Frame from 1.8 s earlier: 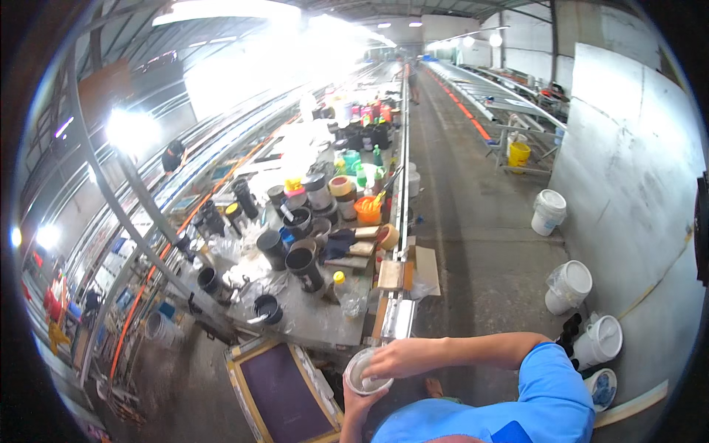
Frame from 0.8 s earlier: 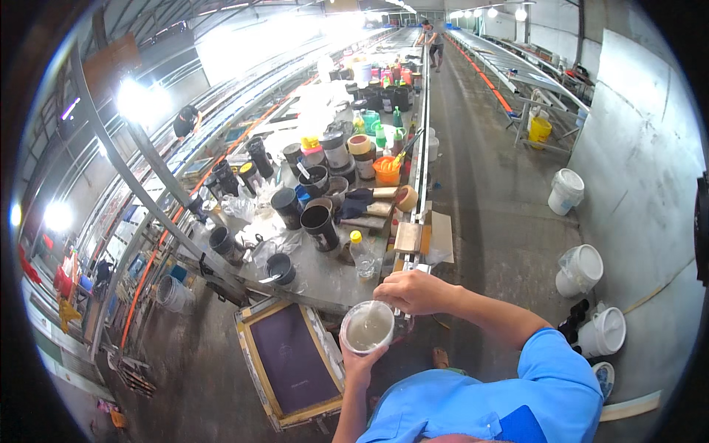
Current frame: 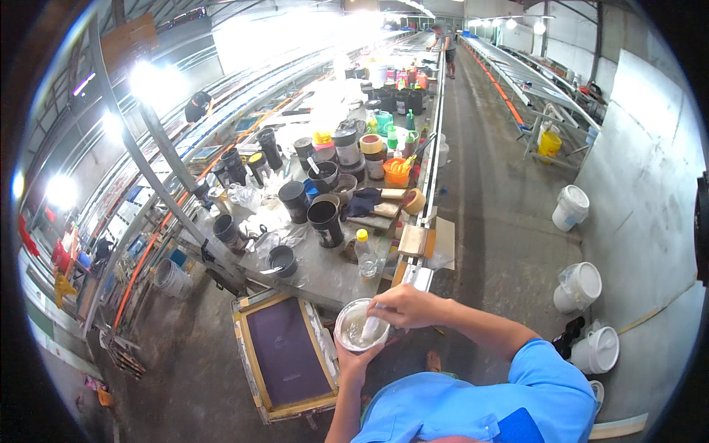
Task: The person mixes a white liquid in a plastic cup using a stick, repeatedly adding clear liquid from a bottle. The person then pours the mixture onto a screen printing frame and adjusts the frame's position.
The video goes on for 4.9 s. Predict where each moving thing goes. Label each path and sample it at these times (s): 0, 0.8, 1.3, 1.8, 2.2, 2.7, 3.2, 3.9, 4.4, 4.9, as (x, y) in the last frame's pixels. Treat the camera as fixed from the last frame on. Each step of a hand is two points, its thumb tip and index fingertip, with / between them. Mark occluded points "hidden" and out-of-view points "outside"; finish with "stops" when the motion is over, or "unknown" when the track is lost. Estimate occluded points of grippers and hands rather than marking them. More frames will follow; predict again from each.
clear plastic cup: (362, 326) (364, 322) (362, 325) (360, 326) (360, 326) (362, 328) (364, 334) (350, 335) stops
white plastic stirring stick: (371, 324) (357, 302) (350, 302) (346, 307) (356, 323) (353, 320) (366, 314) (366, 324) (355, 331) (349, 323)
left hand: (383, 344)/(350, 317) (385, 344)/(350, 313) (383, 345)/(349, 317) (381, 346)/(347, 318) (381, 345)/(346, 319) (382, 349)/(342, 321) (385, 354)/(339, 325) (374, 354)/(327, 328) stops
right hand: (374, 315)/(368, 311) (371, 294)/(364, 288) (365, 294)/(360, 289) (363, 297)/(355, 292) (365, 314)/(358, 311) (371, 311)/(359, 310) (376, 310)/(359, 307) (372, 314)/(365, 312) (356, 317)/(355, 318) (354, 311)/(350, 311)

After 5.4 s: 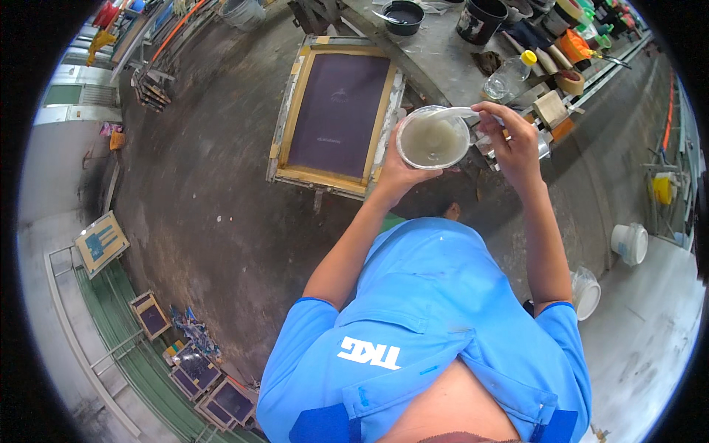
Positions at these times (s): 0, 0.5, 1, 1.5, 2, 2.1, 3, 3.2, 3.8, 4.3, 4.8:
clear plastic cup: (433, 138) (428, 139) (431, 141) (440, 143) (430, 136) (433, 136) (432, 147) (426, 145) (425, 143) (425, 146) (427, 159)
white plastic stirring stick: (455, 113) (462, 121) (460, 145) (470, 145) (496, 121) (459, 125) (461, 122) (453, 160) (433, 154) (455, 153) (448, 148)
left hand: (443, 173)/(413, 118) (440, 174)/(409, 118) (440, 175)/(408, 119) (446, 176)/(413, 114) (445, 172)/(411, 113) (445, 173)/(412, 115) (438, 186)/(415, 120) (435, 182)/(407, 117) (431, 183)/(408, 118) (429, 183)/(407, 117) (422, 199)/(417, 129)
right hand: (482, 117)/(476, 110) (479, 121)/(474, 113) (474, 140)/(468, 133) (494, 137)/(483, 135) (539, 145)/(536, 124) (491, 154)/(482, 132) (492, 144)/(478, 127) (488, 165)/(472, 154) (467, 169)/(449, 156) (486, 158)/(469, 145) (483, 166)/(458, 158)

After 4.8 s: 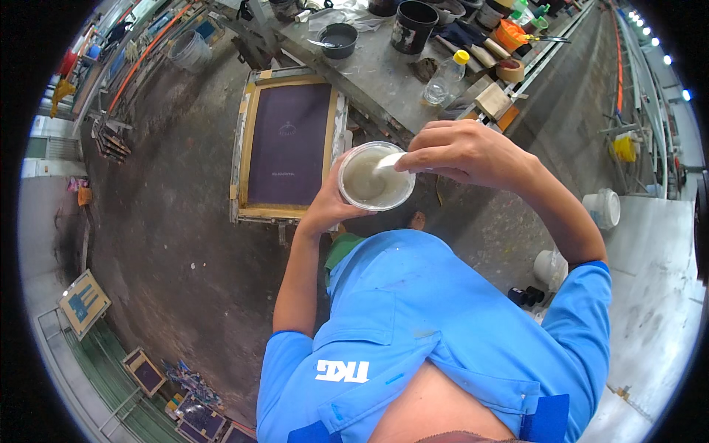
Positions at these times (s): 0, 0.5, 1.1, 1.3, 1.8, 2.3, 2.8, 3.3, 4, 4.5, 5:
clear plastic cup: (376, 176) (386, 179) (331, 187) (338, 174) (364, 167) (366, 169) (370, 170) (372, 168) (359, 137) (357, 178) (349, 178)
white plastic stirring stick: (389, 162) (400, 149) (330, 157) (336, 143) (364, 134) (365, 134) (370, 133) (372, 132) (358, 97) (356, 145) (384, 187)
clear bottle with yellow cap: (445, 80) (445, 80) (425, 74) (435, 107) (410, 137) (407, 138) (416, 136) (421, 135) (444, 68) (455, 72) (455, 72)
left hand: (377, 215)/(362, 149) (390, 217)/(373, 155) (354, 220)/(316, 171) (359, 206)/(316, 160) (379, 198)/(339, 150) (383, 200)/(341, 151) (386, 201)/(346, 151) (388, 200)/(347, 150) (381, 171)/(332, 122) (379, 207)/(339, 161) (365, 208)/(336, 164)
right hand: (426, 172)/(399, 170) (429, 100)/(418, 84) (415, 79)/(422, 61) (430, 127)/(417, 89) (426, 169)/(406, 126) (417, 164)/(403, 134) (421, 169)/(407, 139) (427, 169)/(414, 135) (436, 70)/(445, 55) (425, 96)/(426, 89) (385, 195)/(381, 184)

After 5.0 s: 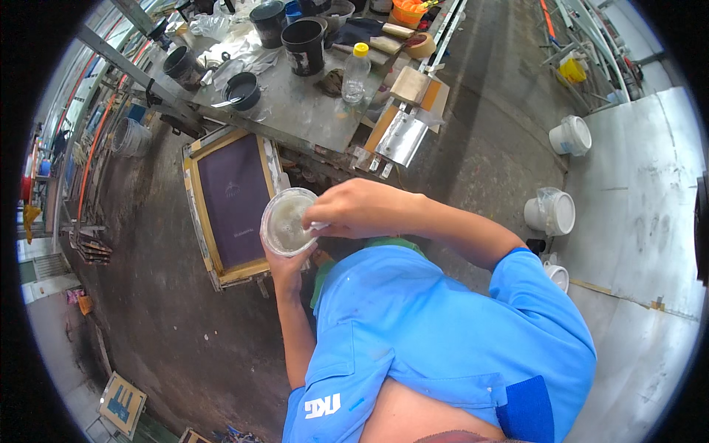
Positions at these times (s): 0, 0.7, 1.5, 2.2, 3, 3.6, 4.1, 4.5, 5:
clear plastic cup: (291, 223) (299, 210) (296, 211) (297, 209) (297, 207) (311, 206) stops
white plastic stirring stick: (314, 228) (318, 209) (298, 187) (307, 214) (307, 183) (316, 208) (311, 208) (318, 205) (311, 206)
left hand: (316, 245)/(276, 213) (325, 238)/(283, 197) (323, 236)/(281, 197) (325, 234)/(281, 198) (327, 229)/(276, 197) (336, 232)/(283, 196) (336, 234)/(284, 197) (336, 230)/(283, 195) (339, 235)/(286, 197)
right hand: (317, 235)/(311, 226) (323, 203)/(319, 197) (317, 184)/(311, 176) (314, 208)/(308, 199) (325, 177)/(318, 168) (330, 190)/(321, 183) stops

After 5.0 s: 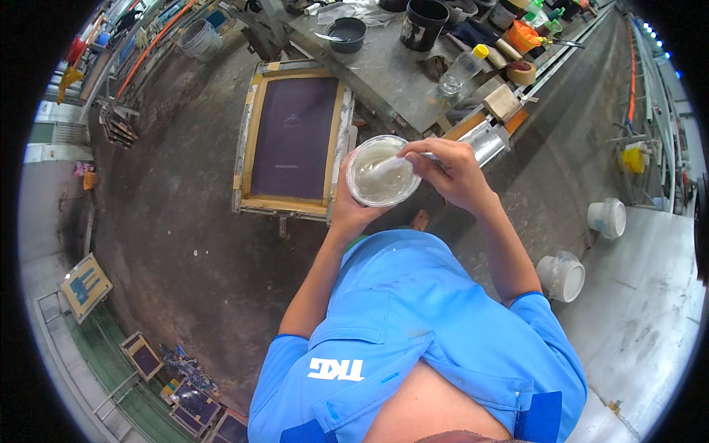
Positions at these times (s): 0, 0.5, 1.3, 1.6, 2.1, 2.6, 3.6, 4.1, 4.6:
white plastic stirring stick: (390, 165) (407, 154) (393, 170) (417, 155) (410, 168) (400, 175) (417, 168) (390, 175) (384, 176)
right hand: (414, 158)/(408, 149) (421, 154)/(416, 144) (416, 163)/(410, 154) (433, 151)/(426, 141) (422, 164)/(418, 156) (424, 167)/(417, 155) (453, 152)/(439, 153) (418, 200)/(401, 190) (418, 201)/(402, 189)

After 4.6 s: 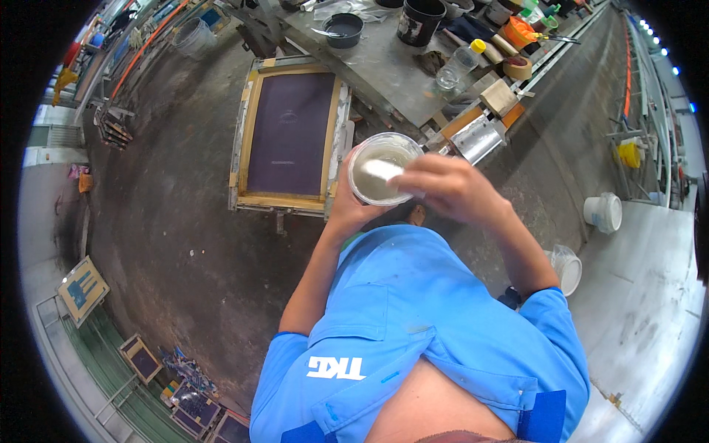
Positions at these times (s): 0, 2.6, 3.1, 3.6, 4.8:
clear plastic cup: (385, 169) hidden hidden (401, 179) (391, 173)
white plastic stirring stick: (383, 169) hidden hidden (422, 151) (388, 157)

